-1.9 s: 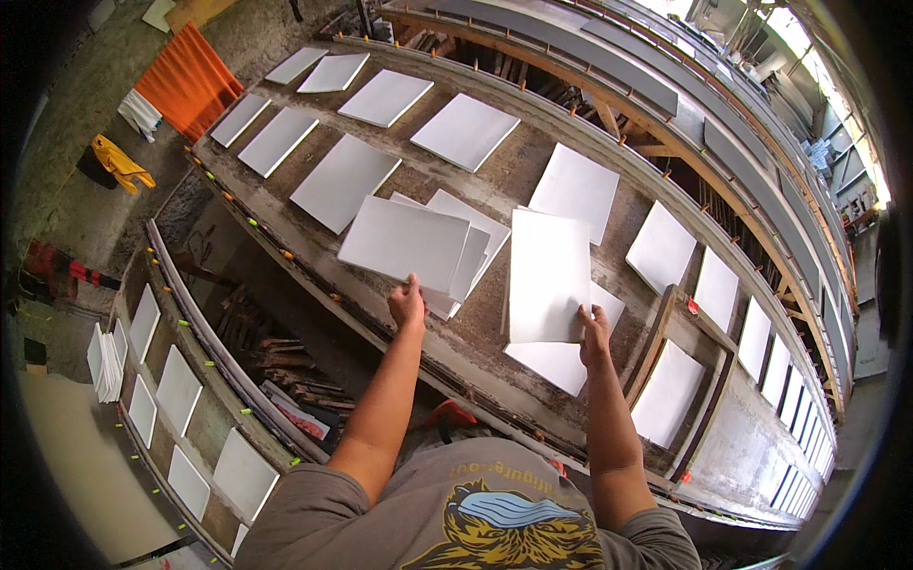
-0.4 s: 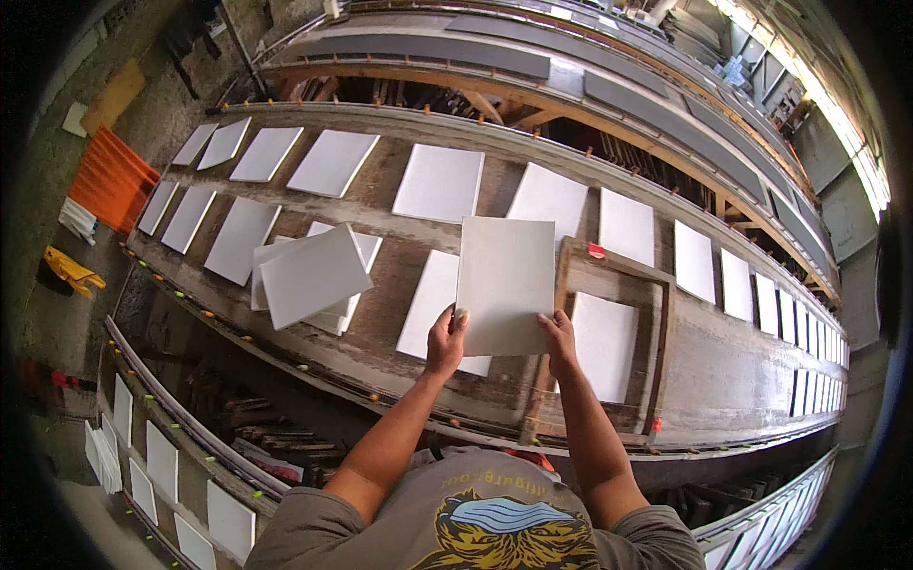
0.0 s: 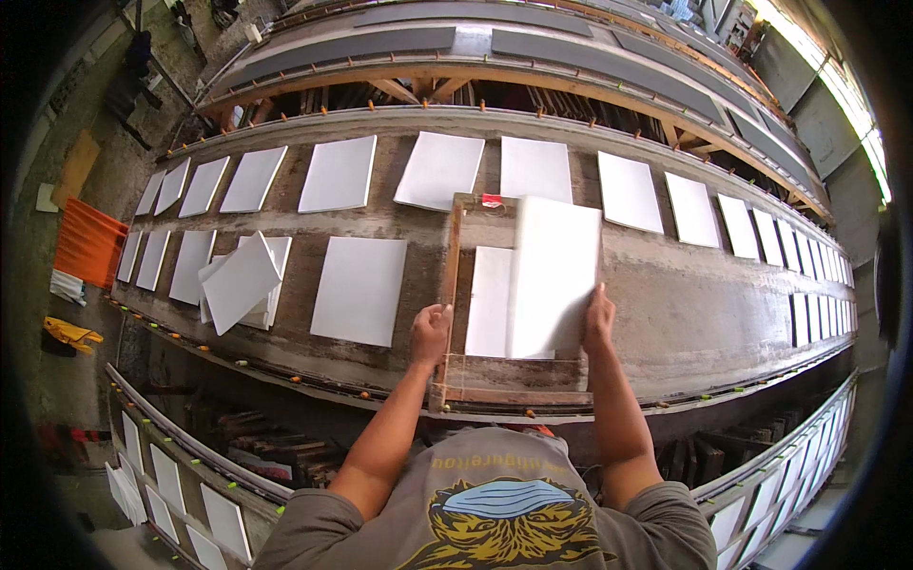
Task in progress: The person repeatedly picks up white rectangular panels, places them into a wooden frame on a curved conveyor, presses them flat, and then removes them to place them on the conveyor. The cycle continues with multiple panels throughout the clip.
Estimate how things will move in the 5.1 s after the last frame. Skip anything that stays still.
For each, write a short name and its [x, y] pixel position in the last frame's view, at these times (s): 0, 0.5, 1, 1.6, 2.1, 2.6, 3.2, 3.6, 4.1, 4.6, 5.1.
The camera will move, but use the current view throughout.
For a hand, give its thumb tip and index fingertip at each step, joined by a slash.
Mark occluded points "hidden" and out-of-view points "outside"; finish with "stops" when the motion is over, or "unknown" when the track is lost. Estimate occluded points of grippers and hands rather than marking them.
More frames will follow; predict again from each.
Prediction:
white rectangular panel: [553, 276] [625, 310] [578, 324] [602, 317] [654, 326] [660, 328] [665, 334] [664, 337] [669, 314] [648, 286] [673, 312]
wooden frame with red tag: [519, 304] [523, 308] [525, 312] [542, 299] [603, 308] [619, 312] [624, 313] [621, 316] [620, 312] [623, 318] [644, 314]
left hand: [447, 307]/[439, 306] [444, 309]/[438, 322] [446, 310]/[443, 307] [458, 295]/[459, 305] [536, 305]/[529, 315] [570, 321]/[557, 334] [576, 327]/[563, 328] [575, 327]/[561, 322] [577, 329]/[561, 320] [582, 331]/[569, 323] [659, 314]/[640, 282]
right hand: [596, 287]/[579, 298] [620, 328]/[607, 330] [612, 331]/[600, 339] [641, 321]/[627, 329] [688, 328]/[675, 335] [694, 325]/[682, 333] [697, 333]/[685, 339] [697, 336]/[684, 339] [697, 322]/[693, 322] [681, 291]/[677, 289] [697, 284]/[693, 276]

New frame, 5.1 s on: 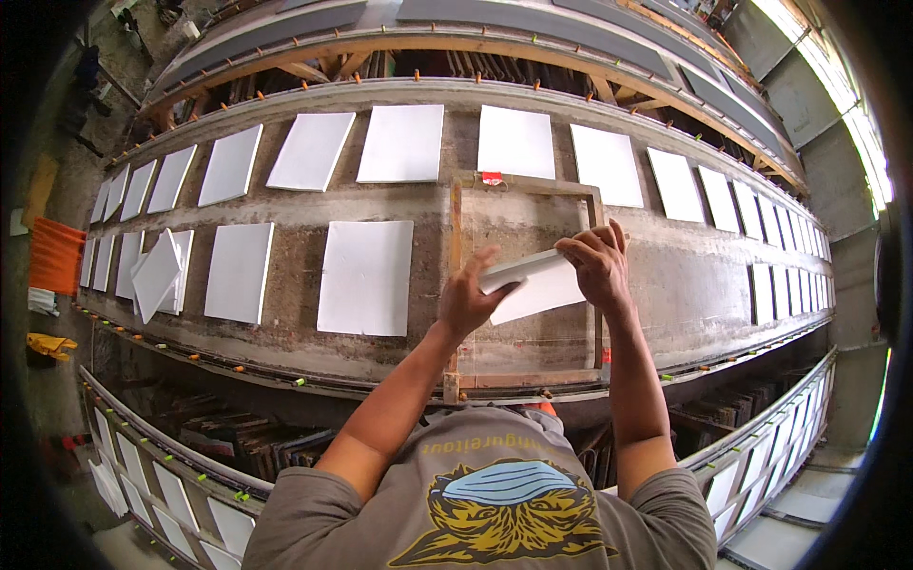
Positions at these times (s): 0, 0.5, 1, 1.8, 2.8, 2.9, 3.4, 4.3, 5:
white rectangular panel: [536, 284] [540, 254] [514, 277] [513, 280] [512, 284] [512, 284] [512, 290] [516, 281] [516, 281]
left hand: [515, 286]/[491, 249] [493, 294]/[484, 288] [465, 310]/[457, 292] [473, 317]/[460, 304] [475, 320]/[459, 306] [475, 320]/[459, 306] [473, 325]/[459, 310] [511, 298]/[500, 271] [506, 309]/[494, 278]
right hand: [572, 248]/[566, 239] [566, 268]/[581, 254] [540, 281]/[553, 262] [539, 288]/[554, 269] [538, 290]/[552, 272] [538, 291]/[552, 272] [537, 297]/[554, 279] [519, 293]/[527, 265] [513, 255]/[530, 226]

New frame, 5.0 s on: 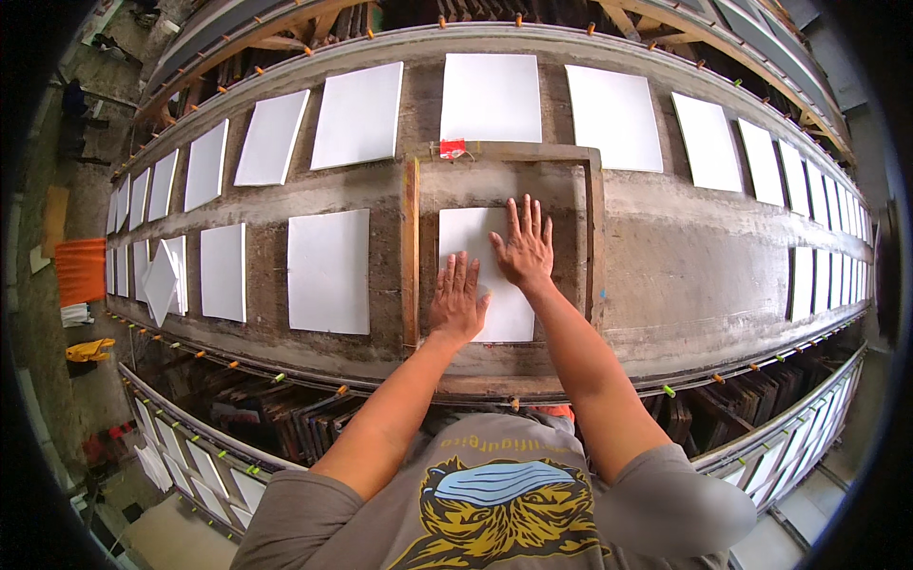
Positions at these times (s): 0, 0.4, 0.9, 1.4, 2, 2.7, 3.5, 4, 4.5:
wooden frame with red tag: [504, 271] [504, 271] [504, 271] [504, 271] [504, 271] [504, 271] [505, 267] [520, 263] [599, 248]
right hand: [495, 234]/[515, 199] [501, 293]/[524, 256] [492, 256]/[512, 220] [469, 245]/[471, 209] [452, 239]/[449, 205] [494, 285]/[499, 242] [579, 305]/[608, 279] [609, 297]/[630, 273] [671, 290]/[688, 267]

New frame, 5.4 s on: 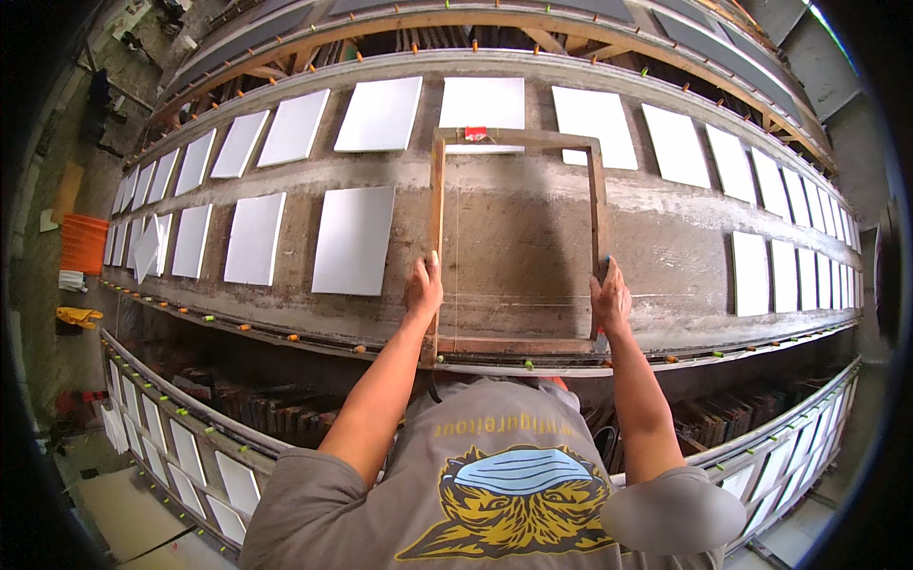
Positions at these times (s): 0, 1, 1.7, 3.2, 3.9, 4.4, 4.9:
left hand: [435, 257]/[428, 269] [443, 272]/[425, 264] [441, 272]/[422, 264] [577, 262]/[557, 242] [561, 246]/[539, 236] [408, 208]/[393, 208] [368, 218]/[361, 219]
right hand: [594, 279]/[612, 257] [594, 281]/[613, 260] [591, 281]/[611, 261] [647, 192]/[643, 200] [626, 168]/[622, 174] [422, 181]/[430, 179] [415, 146]/[426, 152]

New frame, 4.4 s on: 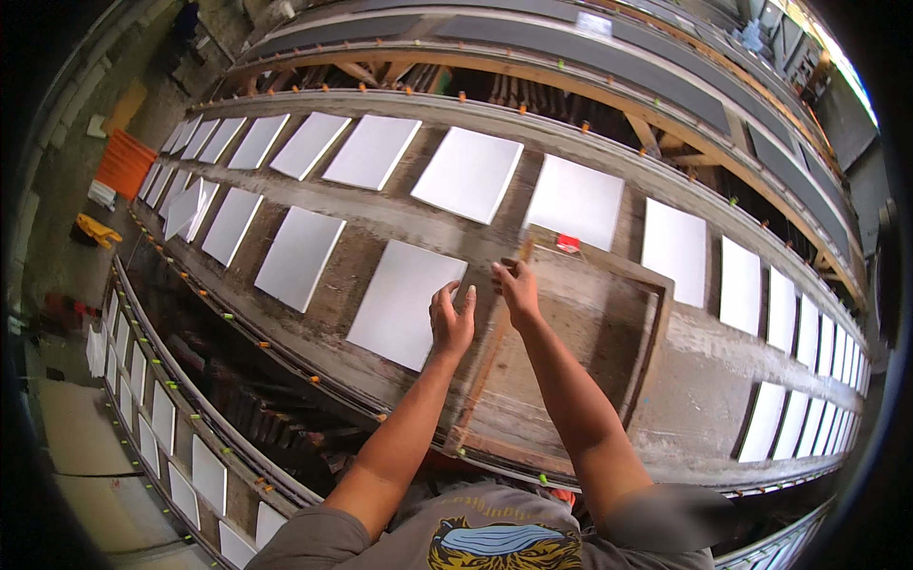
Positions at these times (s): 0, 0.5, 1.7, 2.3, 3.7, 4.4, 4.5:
white rectangular panel: [468, 174] [468, 175] [571, 337] [573, 358] [559, 355] stops
left hand: [473, 291]/[456, 282] [427, 284]/[419, 279] [400, 369]/[469, 325] [513, 358]/[512, 348] [509, 370]/[498, 356] stops
right hand: [495, 263]/[501, 260] [493, 213]/[501, 221] [657, 365]/[655, 351] [614, 366]/[630, 351] [597, 353]/[607, 341] stops

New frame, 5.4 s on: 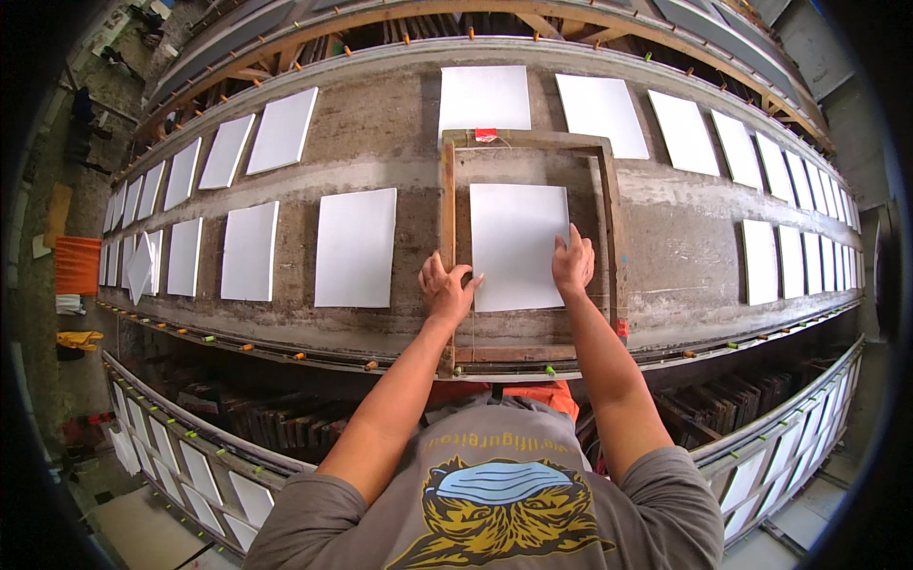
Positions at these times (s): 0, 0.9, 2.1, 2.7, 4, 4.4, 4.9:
left hand: [480, 280]/[467, 271] [520, 248]/[507, 217] [511, 253]/[502, 226] [509, 262]/[499, 250] [507, 258]/[501, 251] [512, 254]/[500, 243] [447, 261]/[435, 267]
right hand: [558, 240]/[573, 227] [535, 253]/[548, 221] [522, 272]/[536, 237] [499, 224]/[485, 199] [517, 235]/[524, 197] [549, 289]/[560, 254] [603, 270]/[626, 252]

